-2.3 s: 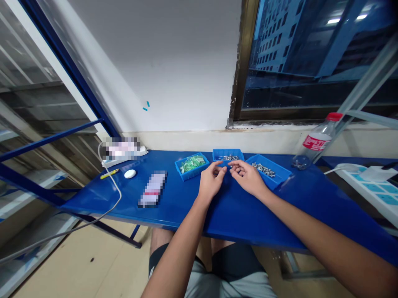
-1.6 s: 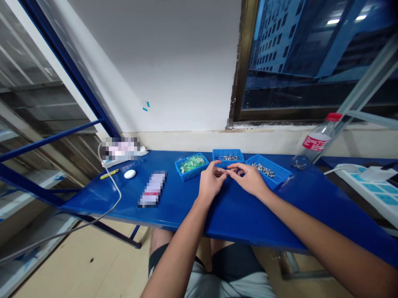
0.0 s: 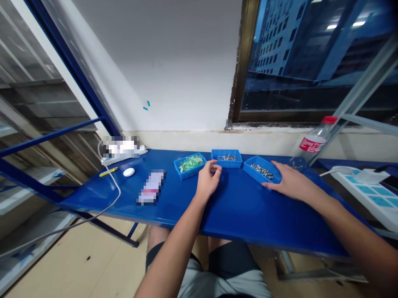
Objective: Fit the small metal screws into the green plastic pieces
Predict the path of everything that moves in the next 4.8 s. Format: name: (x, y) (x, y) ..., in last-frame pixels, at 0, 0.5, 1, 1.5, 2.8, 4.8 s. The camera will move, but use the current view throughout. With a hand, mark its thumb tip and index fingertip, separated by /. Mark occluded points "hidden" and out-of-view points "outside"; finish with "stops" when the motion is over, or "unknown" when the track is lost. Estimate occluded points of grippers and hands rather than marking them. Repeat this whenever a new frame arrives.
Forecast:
blue plastic tray: (262, 171) (254, 179) (220, 172) (217, 171) (260, 169) (263, 166)
blue plastic tray: (226, 158) (226, 158) (226, 158) (226, 158) (226, 158) (229, 172)
batch of short silver metal fasteners: (261, 171) (250, 180) hidden hidden (217, 180) (218, 183)
batch of small metal screws: (227, 158) (227, 158) (227, 158) (227, 158) (227, 158) (221, 185)
left hand: (221, 169)/(219, 163) (232, 204)/(228, 166) unknown
right hand: (263, 182)/(270, 162) (261, 183)/(265, 149) (218, 173)/(224, 144) (212, 179)/(211, 149) (251, 167)/(253, 156) (225, 179)/(222, 140)

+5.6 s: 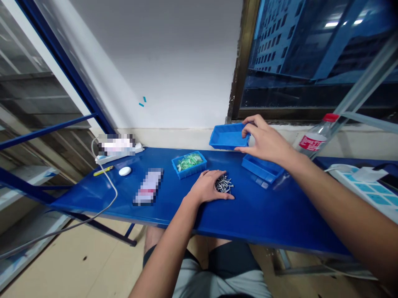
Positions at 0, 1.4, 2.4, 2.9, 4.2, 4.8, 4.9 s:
blue plastic tray: (230, 137) (226, 155) stops
blue plastic tray: (190, 165) (190, 161) (199, 159) (200, 158) (190, 162) stops
bunch of green plastic pieces: (190, 162) (188, 161) (199, 159) (200, 157) (236, 175) (234, 180) (235, 180)
left hand: (234, 201)/(228, 172) (191, 171)/(176, 151) (200, 172)/(199, 149) (200, 170)/(199, 147) (193, 169)/(174, 148) (229, 187)/(230, 171) (228, 187)/(230, 172)
right hand: (236, 149)/(241, 138) (199, 162)/(197, 148) (198, 165)/(201, 137) (199, 162)/(198, 141) (238, 180)/(230, 170) (234, 189)/(229, 169) (235, 194)/(230, 169)

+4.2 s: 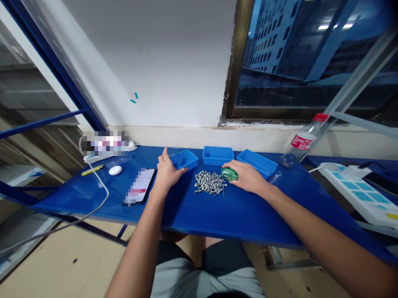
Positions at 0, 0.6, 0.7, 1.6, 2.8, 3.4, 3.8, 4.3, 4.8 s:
bunch of green plastic pieces: (229, 174) (227, 179) (228, 179) (224, 179) (228, 182) stops
batch of short silver metal fasteners: (206, 182) (216, 182) (216, 182) (212, 178) (206, 184) stops
left hand: (186, 168)/(167, 147) (221, 186)/(223, 170) (220, 186)/(223, 172) (209, 182)/(218, 171) (210, 160)/(211, 158) (209, 157)/(210, 157) (219, 166)/(222, 161) (221, 168)/(224, 157) (221, 167)/(223, 165)
right hand: (231, 179)/(223, 169) (227, 189)/(222, 168) (228, 193)/(223, 168) (224, 183)/(220, 175) (205, 184)/(205, 186) (204, 179)/(204, 181) (223, 165)/(222, 164) stops

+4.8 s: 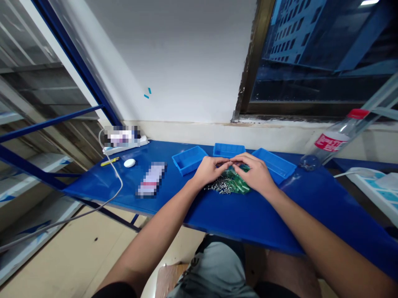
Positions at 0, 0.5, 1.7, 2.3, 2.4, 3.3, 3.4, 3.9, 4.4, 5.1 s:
small green plastic piece: hidden hidden hidden hidden (236, 171) (232, 159) (232, 158) (230, 155) (235, 154) (228, 157)
left hand: (231, 165)/(233, 163) (228, 166)/(233, 159) (226, 161)/(227, 158) (223, 158)/(226, 157) (224, 159)/(226, 158) (231, 166)/(227, 151) (231, 165)/(226, 151) (228, 160)/(229, 153) stops
right hand: (235, 166)/(231, 163) (235, 167)/(232, 161) (239, 159)/(237, 156) (231, 171)/(230, 169) (230, 172)/(229, 169) (233, 164)/(234, 158) (233, 164)/(235, 159) (233, 164)/(232, 158) (238, 159)/(240, 155) (235, 161)/(234, 155)

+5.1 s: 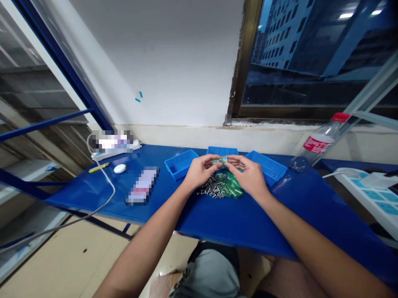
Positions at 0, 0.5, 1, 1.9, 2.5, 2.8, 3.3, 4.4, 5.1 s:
small green plastic piece: (221, 161) hidden hidden (188, 164) stops
small green plastic piece: hidden hidden (228, 178) (223, 162) (225, 160) (226, 165) (226, 161) (187, 152) (187, 158)
left hand: (222, 166)/(222, 159) (185, 160)/(189, 158) (196, 154)/(202, 149) (225, 168)/(222, 152) (224, 165)/(220, 155) (221, 158)/(224, 159) (225, 166)/(223, 162) (185, 156)/(186, 149) (188, 154)/(186, 154)
right hand: (228, 165)/(227, 159) (227, 167)/(223, 164) (220, 181)/(218, 178) (229, 162)/(232, 161) (227, 166)/(228, 162) (231, 167)/(225, 164) (228, 163)/(229, 159) (230, 163)/(230, 157) (216, 179)/(210, 178)

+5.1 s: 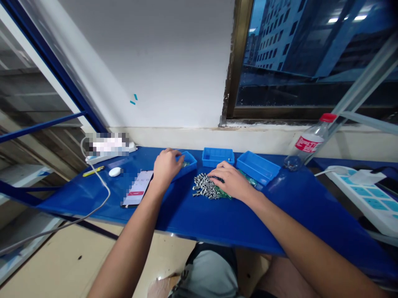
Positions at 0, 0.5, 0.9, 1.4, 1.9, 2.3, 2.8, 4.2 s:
small metal screw: hidden (214, 169) (219, 168) (218, 168) (218, 172) (218, 167) (220, 154) hidden
left hand: (183, 156)/(181, 156) (212, 161)/(213, 162) (217, 168)/(217, 157) (220, 170)/(219, 168) (218, 176)/(219, 159) (216, 166)/(213, 154) (213, 165)/(212, 154) (200, 163)/(204, 161)
right hand: (212, 180)/(206, 180) (220, 172)/(215, 170) (223, 170)/(219, 161) (221, 172)/(218, 171) (221, 172)/(221, 173) (220, 170)/(218, 172) (226, 162)/(223, 164) (229, 164)/(225, 161)

